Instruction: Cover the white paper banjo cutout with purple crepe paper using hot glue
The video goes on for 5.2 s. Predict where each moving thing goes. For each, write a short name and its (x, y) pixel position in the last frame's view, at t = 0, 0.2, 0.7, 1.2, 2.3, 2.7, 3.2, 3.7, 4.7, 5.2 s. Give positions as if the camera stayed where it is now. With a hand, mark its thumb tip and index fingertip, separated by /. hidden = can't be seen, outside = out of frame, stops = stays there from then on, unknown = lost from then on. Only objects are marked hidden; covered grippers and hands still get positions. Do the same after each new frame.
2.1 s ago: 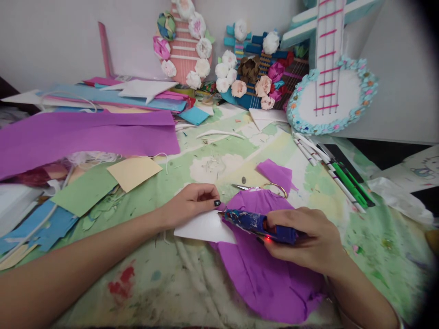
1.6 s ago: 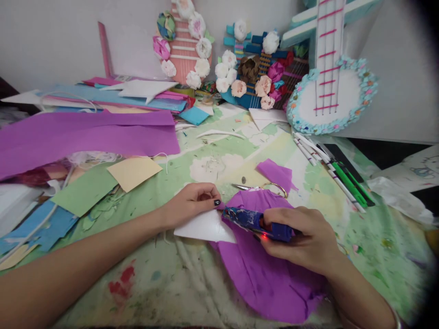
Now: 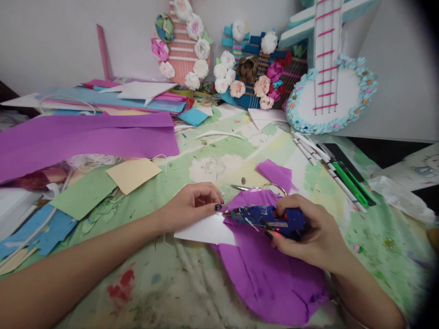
blue hot glue gun: (272, 220) (273, 220) (270, 224) (271, 221) (279, 217) (299, 205) (322, 195) (348, 192) (403, 183) (426, 204)
left hand: (223, 206)/(218, 212) (224, 206)/(217, 212) (222, 206)/(217, 212) (222, 209)/(218, 214) (217, 214)/(219, 220) (217, 217)/(220, 219) (217, 218)/(234, 183) (220, 215)/(221, 211) (225, 207)/(210, 220) (217, 216)/(205, 219)
right hand: (273, 231)/(277, 219) (272, 231)/(278, 218) (271, 235)/(273, 227) (272, 233)/(277, 218) (275, 230)/(285, 212) (292, 215)/(312, 200) (307, 208)/(336, 192) unknown

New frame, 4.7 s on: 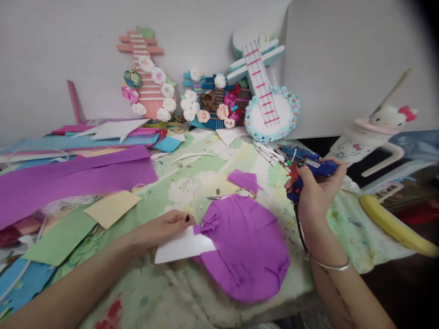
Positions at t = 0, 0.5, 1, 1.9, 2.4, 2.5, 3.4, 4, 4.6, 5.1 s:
blue hot glue gun: (310, 169) (329, 180) (314, 203) (318, 213) stops
white banjo cutout covered in purple crepe paper: (238, 247) (240, 245) (239, 243) (178, 163) (180, 159) (185, 159) (218, 183) (220, 188) (224, 191) (219, 183)
small purple crepe paper scrap: (244, 180) (244, 180) (244, 180) (250, 174) (263, 171) stops
gold-handled scissors: (235, 194) (235, 194) (235, 194) (235, 194) (235, 194) (237, 200) hidden hidden hidden (259, 182)
left hand: (197, 215)/(189, 231) (192, 224)/(185, 231) (186, 252)/(192, 232) (181, 192)/(188, 197) (184, 194)/(189, 201) (186, 197)/(190, 206) (196, 219)/(188, 235) (198, 222)/(189, 238) (192, 218)/(188, 228) (189, 208)/(184, 215)
right hand: (299, 167)/(324, 163) (315, 196)/(333, 166) (313, 210)/(323, 195) (253, 169)/(250, 166) (239, 200)/(237, 187) (240, 203)/(239, 192) (269, 146)/(261, 156) (262, 156)/(265, 160) (278, 173)/(273, 166) (267, 157)/(263, 159)

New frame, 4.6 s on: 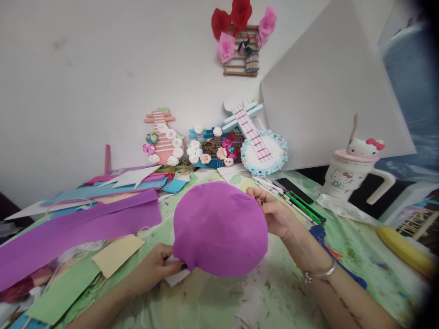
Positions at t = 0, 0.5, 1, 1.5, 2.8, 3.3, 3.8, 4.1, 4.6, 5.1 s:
blue hot glue gun: (329, 250) (329, 250) (329, 250) (329, 250) (329, 250) (320, 247) (344, 229) (283, 207) (234, 217) (235, 218)
white banjo cutout covered in purple crepe paper: (219, 230) (214, 222) (209, 221) (207, 213) (196, 232) (197, 228) stops
left hand: (188, 263)/(184, 276) (185, 251)/(181, 261) (177, 239)/(171, 249) unknown
right hand: (256, 211)/(254, 203) (248, 196)/(248, 197) (241, 205)/(242, 205) (244, 206)/(241, 198) (286, 245)/(287, 241) (319, 255)/(332, 256) (345, 248)/(344, 231) (272, 228)/(277, 211) (228, 230)/(233, 230) (232, 230)/(238, 233)

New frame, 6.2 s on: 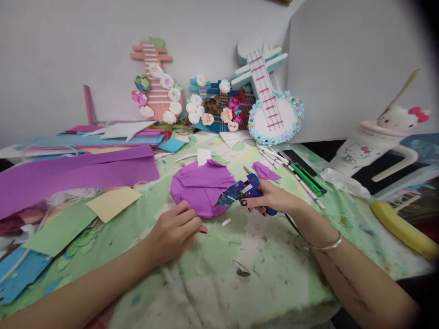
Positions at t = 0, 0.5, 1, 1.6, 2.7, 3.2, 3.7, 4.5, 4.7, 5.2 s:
blue hot glue gun: (246, 192) (243, 195) (245, 195) (246, 196) (247, 198) (296, 200) (326, 217) (327, 224) stops
left hand: (203, 225)/(194, 235) (204, 222)/(202, 217) (237, 210)/(246, 191) (240, 185)/(244, 193) (236, 178)/(244, 194) (180, 175)/(173, 164) (208, 222)/(206, 206) (204, 213)/(208, 217) stops

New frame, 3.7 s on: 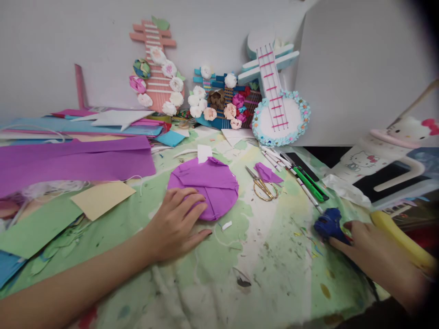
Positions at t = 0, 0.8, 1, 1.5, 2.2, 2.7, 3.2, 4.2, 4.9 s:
blue hot glue gun: (331, 227) (334, 235) stops
left hand: (208, 226)/(208, 209) (206, 217)/(209, 221) (206, 217)/(210, 220) (206, 216)/(208, 221) (211, 215)/(211, 215) (212, 216)/(209, 216) (210, 213)/(209, 216) (207, 220)/(214, 218) (208, 222)/(215, 223)
right hand: (332, 231)/(347, 241) (227, 219)/(220, 218) (226, 219)/(219, 217) (224, 218)/(217, 217) (219, 214)/(217, 219) (219, 214)/(218, 218) (220, 214)/(219, 217) (221, 215)/(224, 213) (223, 216)/(225, 214)

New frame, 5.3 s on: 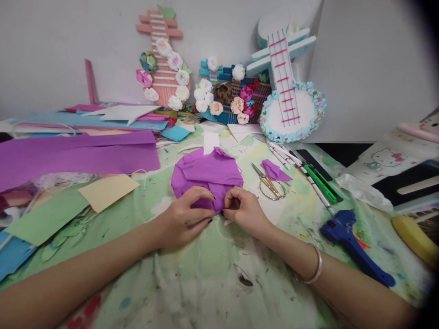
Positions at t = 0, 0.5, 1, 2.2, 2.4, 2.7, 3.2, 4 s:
left hand: (207, 215)/(219, 214) (206, 219)/(211, 199) (185, 188)/(188, 189) (197, 209)/(195, 166) (202, 229)/(218, 195) (213, 236)/(229, 207) (214, 237)/(230, 224) (206, 214)/(197, 215)
right hand: (228, 212)/(228, 209) (233, 206)/(224, 205) (233, 202)/(224, 201) (229, 198)/(226, 198) (226, 203)/(224, 199) (222, 217)/(221, 212) (225, 233)/(231, 234) (237, 216)/(236, 220)

